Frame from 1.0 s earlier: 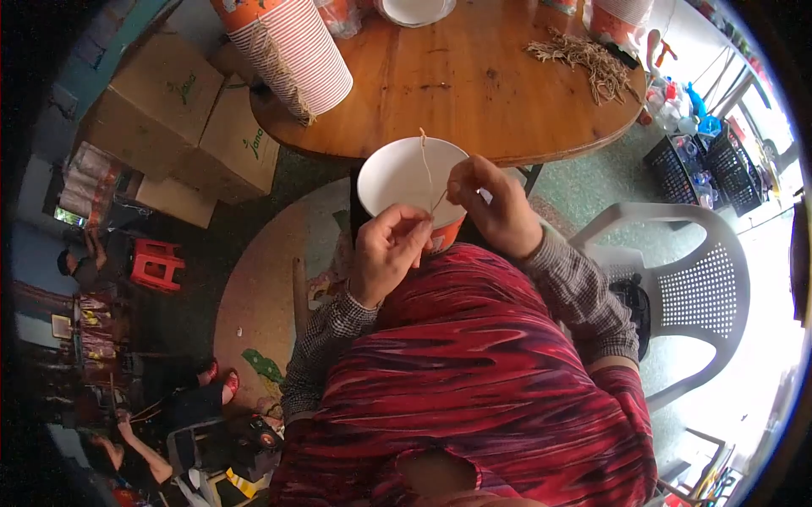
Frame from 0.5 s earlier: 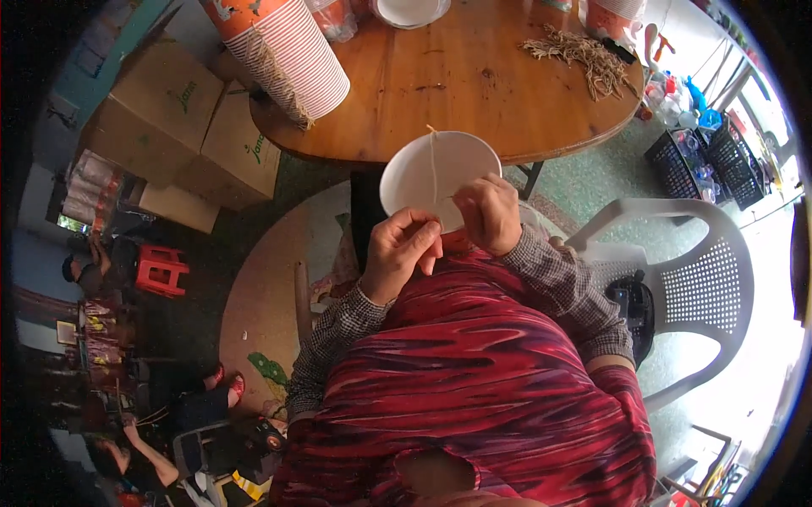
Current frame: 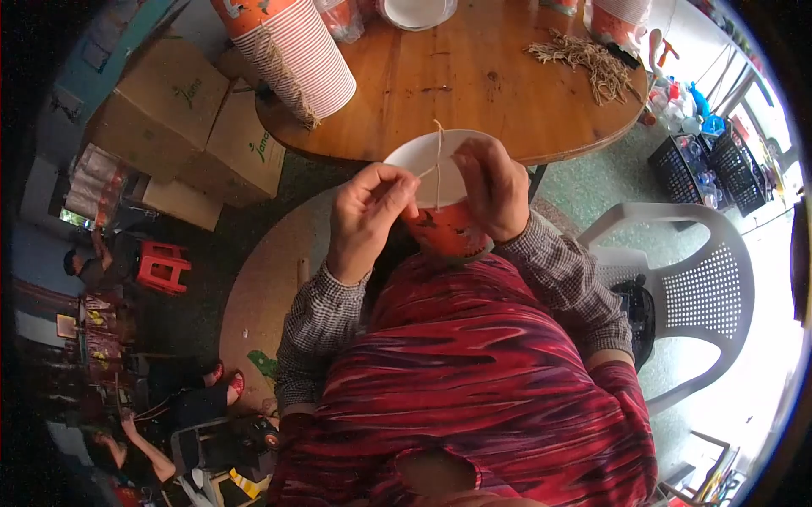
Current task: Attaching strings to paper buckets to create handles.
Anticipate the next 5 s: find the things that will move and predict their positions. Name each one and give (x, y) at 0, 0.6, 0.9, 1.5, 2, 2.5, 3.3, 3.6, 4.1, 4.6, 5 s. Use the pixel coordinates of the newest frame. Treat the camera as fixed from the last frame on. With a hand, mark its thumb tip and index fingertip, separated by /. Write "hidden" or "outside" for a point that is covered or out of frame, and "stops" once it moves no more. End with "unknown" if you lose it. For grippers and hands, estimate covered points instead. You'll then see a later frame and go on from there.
orange printed paper bucket: (444, 196) (438, 212) (443, 207) (454, 199) (435, 202) (425, 202) (445, 201) (446, 196) (436, 200) stops
tan twine string: (439, 167) (439, 164) (442, 173) (442, 166) (431, 169) (425, 170) (426, 174) (432, 171) (429, 184) (432, 187) (444, 154)
left hand: (412, 181)/(418, 186) (412, 151)/(418, 161) (433, 161)/(437, 172) (439, 166)/(449, 167) (425, 163)/(430, 169) (418, 166)/(417, 163) (413, 165)/(423, 170) (418, 164)/(428, 172) (421, 186)/(418, 188) (421, 218)/(418, 216) (435, 186)/(429, 191)
right hand: (458, 166)/(462, 157) (474, 177)/(470, 164) (468, 199)/(462, 184) (450, 162)/(449, 151) (438, 179)/(441, 176) (435, 175)/(439, 178) (440, 176)/(436, 166) (443, 179)/(440, 172) (447, 175)/(445, 174) stops

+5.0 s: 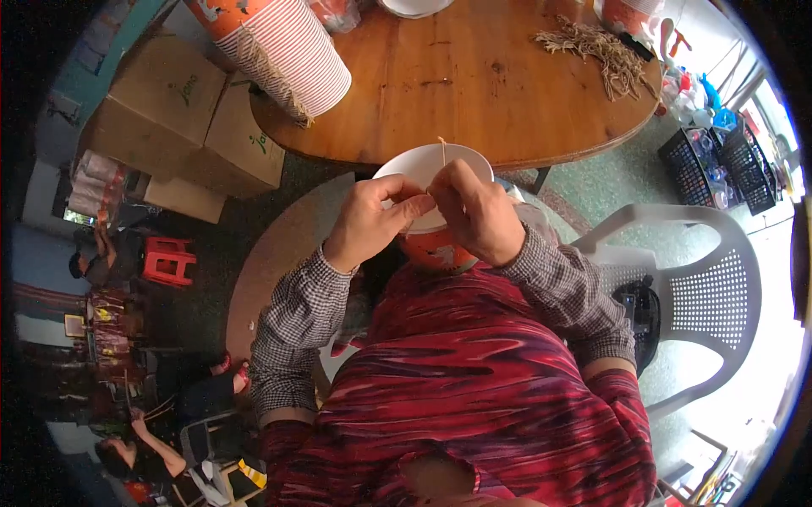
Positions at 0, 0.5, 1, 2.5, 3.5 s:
orange printed paper bucket: (433, 210) (416, 209) (437, 213) (394, 227) (325, 129)
tan twine string: (441, 162) (439, 175) (444, 204) (403, 231) (296, 91)
left hand: (432, 199)/(426, 201) (428, 222)/(418, 223) (443, 222)/(439, 216) (373, 250)/(370, 243) (252, 130)/(252, 122)
right hand: (444, 191)/(447, 186) (445, 182)/(449, 177) (449, 183)/(453, 178) (480, 201)/(483, 195) (448, 175)/(457, 158)

